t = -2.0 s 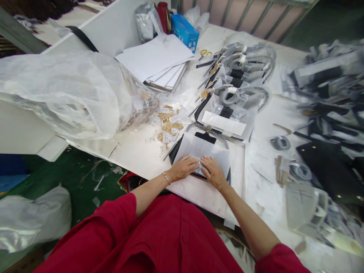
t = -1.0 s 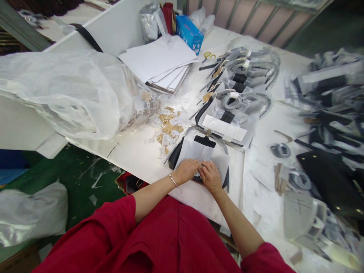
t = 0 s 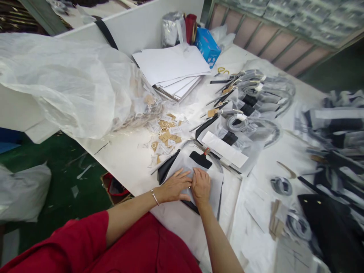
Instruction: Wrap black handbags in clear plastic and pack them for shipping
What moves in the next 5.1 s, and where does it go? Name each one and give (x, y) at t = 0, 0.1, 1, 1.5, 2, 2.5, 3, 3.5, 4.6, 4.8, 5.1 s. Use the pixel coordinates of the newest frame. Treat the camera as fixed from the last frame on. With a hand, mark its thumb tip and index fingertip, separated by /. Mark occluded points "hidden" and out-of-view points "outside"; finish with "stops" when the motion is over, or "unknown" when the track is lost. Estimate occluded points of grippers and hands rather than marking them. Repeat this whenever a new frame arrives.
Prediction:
black handbag with white protective wrap: (195, 176) (195, 174) (193, 178) (193, 178) (191, 179) (190, 179) (189, 181) stops
left hand: (191, 196)/(193, 186) (194, 187)/(192, 185) (196, 170)/(191, 168) (196, 171)/(191, 169) (196, 171)/(191, 169) (196, 174)/(191, 168) (195, 176)/(191, 168) (188, 184)/(186, 175) (182, 206)/(182, 197) stops
right hand: (196, 173)/(194, 167) (195, 174)/(194, 167) (198, 168)/(198, 172) (201, 166)/(201, 172) (206, 154)/(209, 154) (197, 174)/(196, 169) (195, 179)/(193, 175) (193, 189)/(189, 184) (186, 193)/(186, 193) stops

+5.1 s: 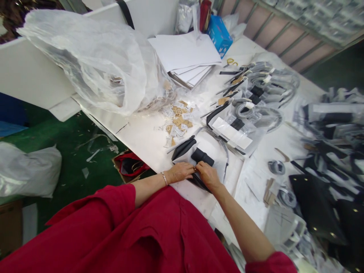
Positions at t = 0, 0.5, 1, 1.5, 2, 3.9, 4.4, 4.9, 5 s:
black handbag with white protective wrap: (200, 161) (201, 160) (204, 156) (205, 151) (208, 150) hidden (206, 154) stops
left hand: (194, 178)/(195, 173) (193, 181)/(196, 171) (188, 168)/(200, 157) (190, 153)/(203, 153) (192, 157)/(206, 162) unknown
right hand: (197, 169)/(196, 170) (198, 166)/(198, 168) (201, 177)/(207, 163) (207, 164)/(206, 156) (213, 171)/(211, 162) unknown

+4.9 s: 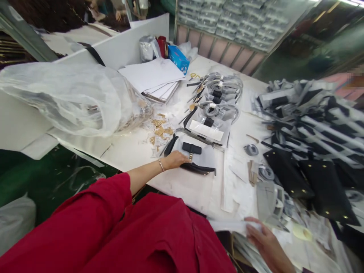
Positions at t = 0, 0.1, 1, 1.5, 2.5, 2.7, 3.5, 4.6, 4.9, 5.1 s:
narrow folded white paper strip: hidden (215, 202) (188, 171) (187, 170) (186, 167) stops
left hand: (183, 161)/(191, 162) (183, 160)/(190, 163) (184, 172)/(192, 162) (184, 171)/(191, 161) (187, 167)/(190, 161) (187, 167)/(190, 161) (182, 166)/(190, 163) (183, 163)/(190, 162) (182, 166)/(192, 164) (182, 167)/(194, 164)

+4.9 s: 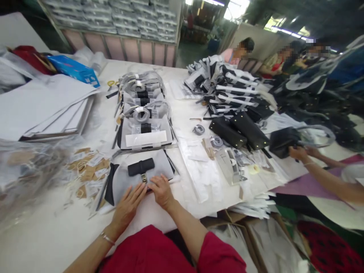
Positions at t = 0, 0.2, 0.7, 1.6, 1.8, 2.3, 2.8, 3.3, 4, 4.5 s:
black handbag with white protective wrap: (142, 175) (141, 176) (142, 175) (148, 174) (149, 174) (146, 175) (145, 176) (139, 177) (137, 179) (140, 177)
narrow folded white paper strip: (143, 193) (142, 195) (141, 196) (152, 191) (154, 190) (148, 194) (145, 194) (139, 197) (136, 200) (140, 197)
white rectangular foam pad: hidden hidden hidden hidden hidden hidden (224, 197) (141, 182) (148, 179) (144, 181)
left hand: (136, 200)/(148, 189) (137, 200)/(149, 188) (148, 198)/(151, 189) unknown
right hand: (152, 188)/(147, 187) (153, 188)/(148, 186) (152, 187)/(149, 186) (228, 236)/(230, 229) (226, 240)/(230, 234) (242, 241)/(240, 239) (250, 205)/(247, 194) (157, 176)/(167, 169) (165, 175)/(167, 172) (149, 184)/(144, 178)

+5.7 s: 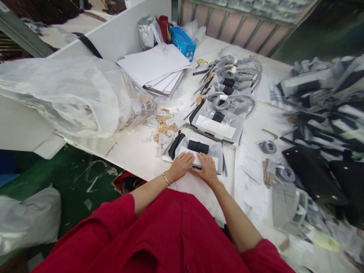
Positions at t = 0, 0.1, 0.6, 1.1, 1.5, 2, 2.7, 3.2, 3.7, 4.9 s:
black handbag with white protective wrap: (197, 153) (197, 154) (196, 154) (197, 154) (196, 154) (197, 153) (195, 148) (196, 147) (198, 144) (193, 154)
narrow folded white paper strip: (192, 167) (192, 167) (191, 167) (192, 167) (191, 168) (194, 164) (192, 153) (189, 154) (192, 150) (195, 162)
white rectangular foam pad: (198, 159) (198, 160) (197, 160) (198, 160) (197, 161) (200, 156) (199, 144) (198, 147) (200, 143) (198, 150)
left hand: (191, 166)/(195, 160) (191, 166)/(195, 160) (193, 165)/(196, 156) (188, 168)/(194, 163) (191, 167)/(195, 163) (195, 162)/(201, 160) (195, 156)/(202, 152) (192, 153)/(199, 150) (193, 149)/(200, 146) (190, 158)/(198, 154)
right hand: (192, 167)/(197, 154) (193, 167)/(197, 154) (193, 169)/(196, 156) (197, 171)/(196, 158) (198, 170)/(198, 160) (198, 167)/(202, 156) (206, 158)/(203, 149) (200, 159)/(200, 154) (230, 167)/(228, 160) (203, 170)/(206, 166)

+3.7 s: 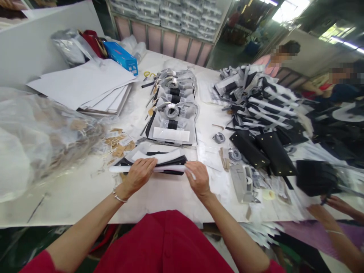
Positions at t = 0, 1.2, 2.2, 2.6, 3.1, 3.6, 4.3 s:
black handbag with white protective wrap: (155, 160) (156, 170) (155, 173) (165, 177) (165, 178) (168, 178) (170, 175)
narrow folded white paper strip: (150, 169) (155, 181) (153, 186) (161, 190) (167, 193) (171, 194) (167, 194)
white rectangular foam pad: (157, 158) (157, 166) (157, 172) (165, 178) (167, 180) (171, 182) (174, 185)
long translucent wrapping strip: (193, 178) (193, 178) (193, 178) (193, 178) (193, 178) (198, 186) (179, 196)
left hand: (151, 167)/(158, 161) (150, 178)/(157, 170) (153, 183)/(159, 176) (164, 187)/(169, 183) (168, 189)/(171, 184) (171, 190)/(175, 185) (171, 195)/(172, 192)
right hand: (188, 172)/(185, 166) (172, 182)/(174, 176) (228, 183)/(232, 179) (180, 159)/(179, 159) (176, 162)/(178, 164) (178, 164)/(177, 164) (186, 193)/(186, 192)

